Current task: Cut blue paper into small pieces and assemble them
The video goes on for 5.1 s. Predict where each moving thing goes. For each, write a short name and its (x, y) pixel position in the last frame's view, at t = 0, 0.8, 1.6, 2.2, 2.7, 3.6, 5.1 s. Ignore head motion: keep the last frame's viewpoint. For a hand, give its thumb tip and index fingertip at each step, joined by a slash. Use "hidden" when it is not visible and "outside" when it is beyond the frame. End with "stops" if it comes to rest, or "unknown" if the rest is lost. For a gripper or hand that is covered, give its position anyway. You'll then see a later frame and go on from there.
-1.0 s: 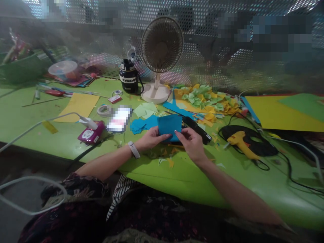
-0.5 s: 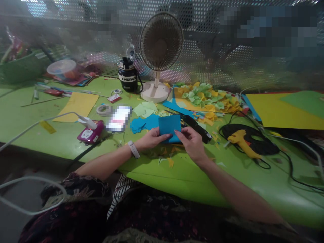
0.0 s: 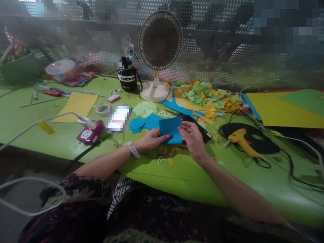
folded blue paper: (171, 130) (174, 134) (169, 126) (168, 122) (173, 118) (148, 108) (148, 107)
yellow utility knife: (173, 143) (173, 143) (173, 143) (173, 143) (173, 143) (172, 142) (171, 134)
left hand: (173, 137)/(170, 140) (175, 149)/(170, 147) (174, 143)/(171, 138) (170, 138)/(166, 127) (164, 130)/(164, 121) (146, 105)/(144, 108) (145, 106)/(143, 108)
right hand: (178, 128)/(181, 126) (178, 129)/(183, 137) (171, 136)/(180, 143) (171, 135)/(177, 142) (177, 131)/(183, 137) (179, 146)/(173, 142) (172, 143)/(170, 141)

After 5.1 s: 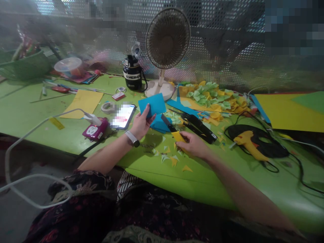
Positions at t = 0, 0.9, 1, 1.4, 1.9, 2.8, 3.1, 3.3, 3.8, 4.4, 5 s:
folded blue paper: (153, 105) (162, 110) (162, 110) (161, 109) (162, 112) (161, 112) (161, 113) (159, 114) stops
yellow utility knife: (176, 134) (182, 132) (183, 132) (184, 132) (183, 132) (184, 131) (185, 131) (184, 132) (183, 132) (182, 133) (180, 136)
left hand: (150, 104)/(148, 107) (162, 113)/(159, 114) (162, 113)/(160, 114) (162, 113)/(159, 114) (163, 114)/(161, 117) (162, 114)/(159, 115) (160, 114)/(158, 113) (159, 111)/(157, 111) (160, 112)/(159, 112) stops
right hand: (176, 143)/(174, 141) (177, 138)/(178, 135) (178, 138)/(178, 135) (179, 138)/(178, 135) (178, 138)/(179, 134) (180, 139)/(180, 135) (180, 139)/(180, 135) (179, 140)/(180, 136) (178, 140)/(180, 136) (178, 141)/(179, 137) (176, 143)/(177, 141)

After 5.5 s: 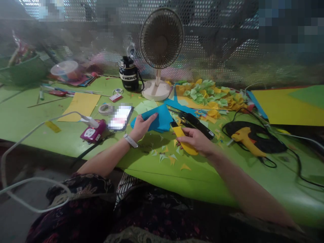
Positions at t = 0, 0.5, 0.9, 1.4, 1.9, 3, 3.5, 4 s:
folded blue paper: (157, 115) (160, 118) (161, 119) (161, 120) (160, 119) (165, 127) (169, 135) (168, 139)
yellow utility knife: (179, 133) (175, 137) (178, 134) (181, 132) (181, 132) (213, 112) (204, 117) (205, 120)
left hand: (157, 114)/(157, 116) (159, 116)/(158, 121) (160, 117)/(160, 120) (160, 117)/(158, 121) (159, 116)/(158, 119) (166, 125)/(165, 124) (168, 137)/(166, 124) (171, 136)/(168, 132)
right hand: (174, 141)/(175, 137) (171, 144)/(171, 142) (173, 140)/(173, 136) (176, 138)/(176, 134) (176, 137)/(176, 133) (207, 117)/(209, 112) (207, 115)/(208, 111) (189, 114)/(193, 119)

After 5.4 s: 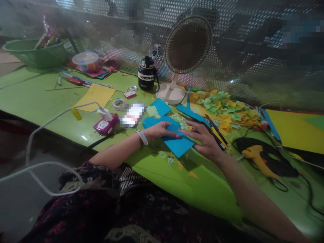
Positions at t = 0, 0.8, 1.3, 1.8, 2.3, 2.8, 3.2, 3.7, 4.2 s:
folded blue paper: (178, 141) (188, 136) (187, 137) (187, 137) (187, 137) (186, 139) (185, 135) (183, 132) (189, 129)
left hand: (182, 137)/(181, 133) (183, 129)/(185, 134) (187, 142)/(187, 137) (187, 142)/(185, 138) (186, 142)/(185, 137) (187, 146)/(184, 141) (185, 142)/(182, 137) (186, 141)/(182, 132) (180, 134)/(177, 124)
right hand: (188, 139)/(180, 132) (192, 137)/(192, 137) (191, 138)/(192, 140) (190, 138)/(193, 141) (194, 135)/(199, 134) (192, 136)/(194, 141) (185, 141)/(186, 144) (187, 140)/(191, 146) (193, 136)/(196, 142)

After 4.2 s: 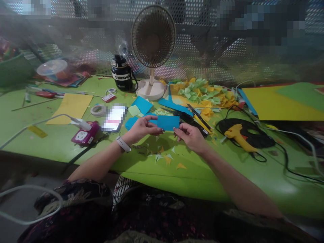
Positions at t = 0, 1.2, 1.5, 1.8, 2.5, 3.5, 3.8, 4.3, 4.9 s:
folded blue paper: (169, 123) (150, 112) (149, 111) (141, 106) (150, 115) (155, 120) stops
black-handled scissors: (176, 112) (176, 112) (174, 110) (174, 110) (172, 127) (173, 135) stops
left hand: (161, 129)/(158, 119) (152, 113)/(150, 114) (151, 111)/(149, 113) (144, 105)/(142, 107) (158, 118)/(157, 118) (162, 123)/(161, 123) stops
right hand: (172, 129)/(178, 134) (180, 113)/(183, 111) (176, 120)/(178, 114) (174, 114)/(178, 110) (174, 133)/(177, 132) (168, 143)/(173, 140) stops

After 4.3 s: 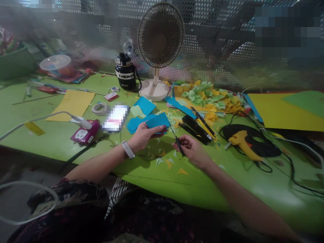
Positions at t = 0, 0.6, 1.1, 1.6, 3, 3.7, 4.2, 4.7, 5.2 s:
folded blue paper: (158, 122) (158, 122) (158, 121) (160, 124) (160, 125) (161, 129) (160, 129) (161, 149) (157, 150)
black-handled scissors: (177, 140) (177, 140) (177, 139) (177, 139) (176, 140) (177, 141) (179, 140) (185, 147) (184, 149)
left hand: (165, 126)/(164, 126) (164, 126)/(164, 126) (164, 126)/(164, 126) (166, 128)/(166, 128) (168, 130)/(166, 130) (165, 128)/(164, 132) (166, 127)/(164, 133) (166, 156)/(149, 152) (161, 127)/(151, 132)
right hand: (170, 146)/(176, 144) (171, 145)/(176, 145) (171, 145)/(177, 145) (172, 145)/(176, 145) (171, 144)/(176, 148) (172, 142)/(177, 148) (174, 142)/(177, 147) (190, 152)/(191, 148) (181, 135)/(182, 135)

